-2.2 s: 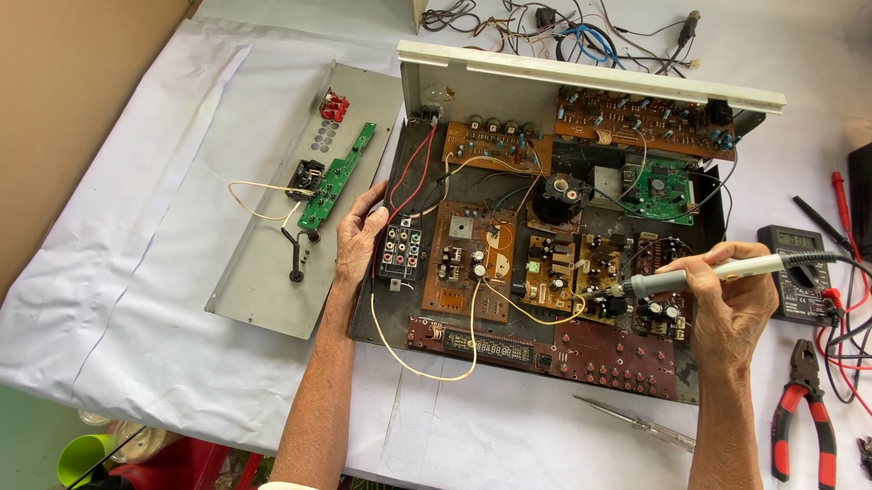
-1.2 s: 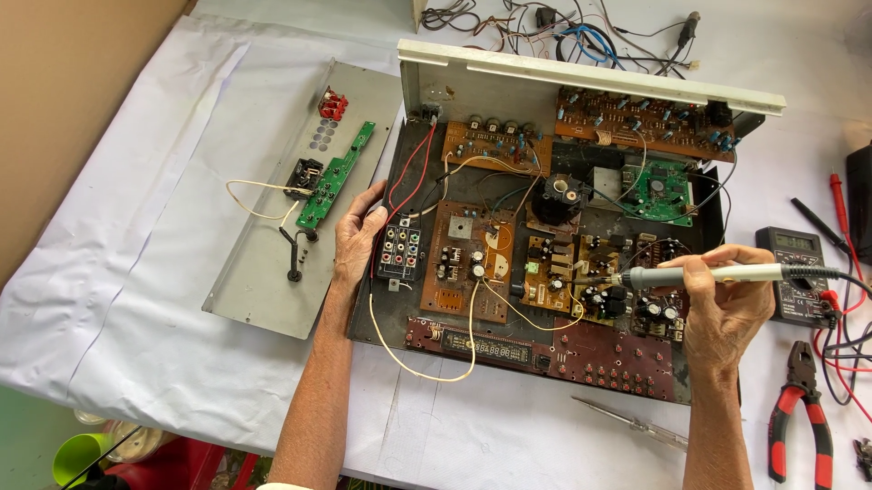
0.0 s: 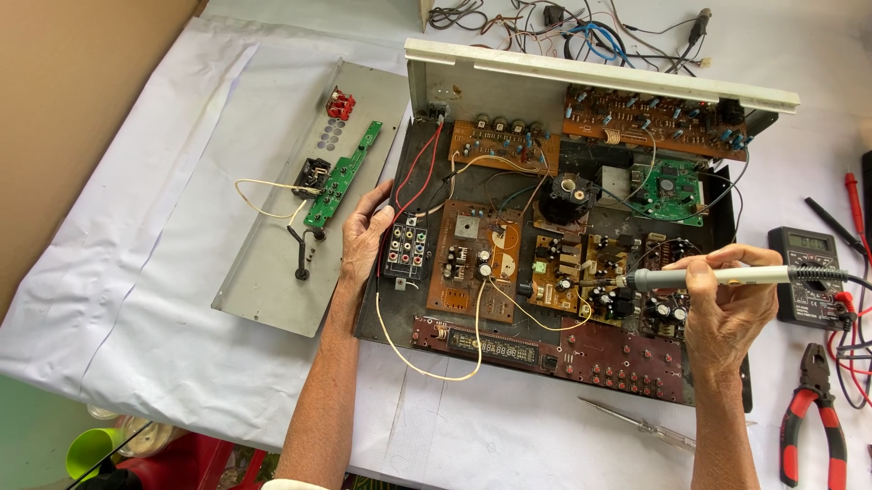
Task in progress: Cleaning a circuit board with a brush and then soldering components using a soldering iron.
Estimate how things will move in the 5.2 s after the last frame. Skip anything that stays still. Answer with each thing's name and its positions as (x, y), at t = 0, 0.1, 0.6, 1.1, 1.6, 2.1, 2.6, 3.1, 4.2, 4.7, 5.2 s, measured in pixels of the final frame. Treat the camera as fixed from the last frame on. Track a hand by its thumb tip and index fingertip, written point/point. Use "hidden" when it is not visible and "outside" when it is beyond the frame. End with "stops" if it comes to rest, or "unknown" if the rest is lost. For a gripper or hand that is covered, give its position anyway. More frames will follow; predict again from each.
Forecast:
grey and white soldering iron: (689, 278) (689, 277) (689, 279) (690, 279) (688, 279) (688, 280) (689, 279) (689, 278) (691, 276) (722, 281) (705, 283)
right hand: (698, 261)/(714, 261) (698, 261)/(715, 262) (698, 262)/(714, 262) (699, 262)/(714, 262) (697, 263)/(716, 261) (698, 265)/(716, 262) (696, 262)/(715, 261) (697, 263)/(715, 261) (699, 260)/(718, 258) (746, 260)/(766, 257) (713, 267)/(727, 258)

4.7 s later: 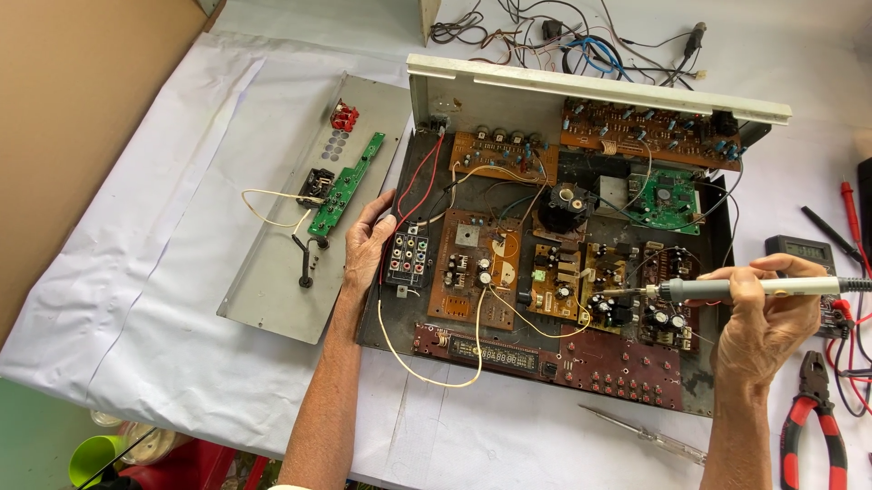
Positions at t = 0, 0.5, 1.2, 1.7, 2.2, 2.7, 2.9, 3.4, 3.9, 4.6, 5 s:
grey and white soldering iron: (717, 289) (700, 290) (691, 295) (682, 297) (683, 296) stops
right hand: (740, 268)/(759, 265) (708, 274)/(721, 266) (700, 279)/(714, 271) (690, 279)/(705, 275) (690, 278)/(705, 274) (691, 278)/(705, 273) (692, 278)/(707, 273) (694, 278)/(707, 272) (691, 276)/(708, 269) (694, 271)/(704, 270) (694, 270)/(705, 266)

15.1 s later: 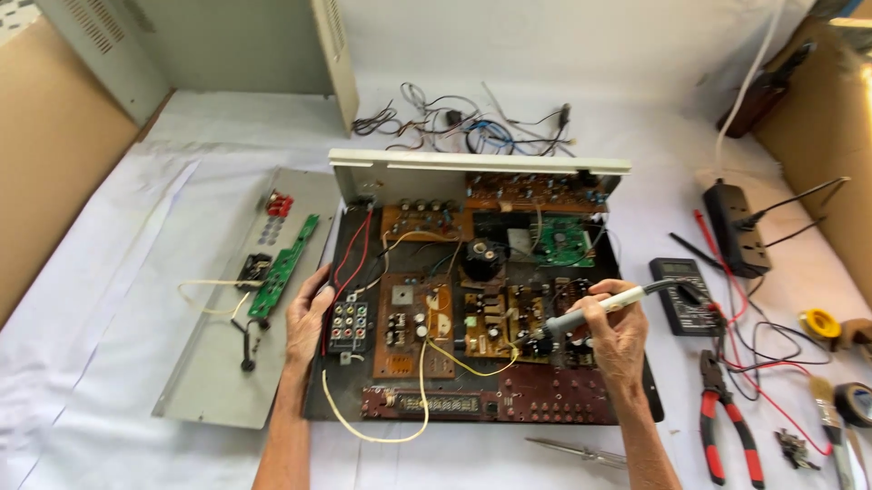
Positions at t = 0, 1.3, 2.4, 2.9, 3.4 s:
grey and white soldering iron: (583, 314) (618, 310) (655, 249) (819, 274) (832, 264)
right hand: (583, 296)/(592, 291) (625, 295)/(639, 295) (662, 245)/(671, 243) (858, 265)/(858, 283) (868, 256)/(834, 260)

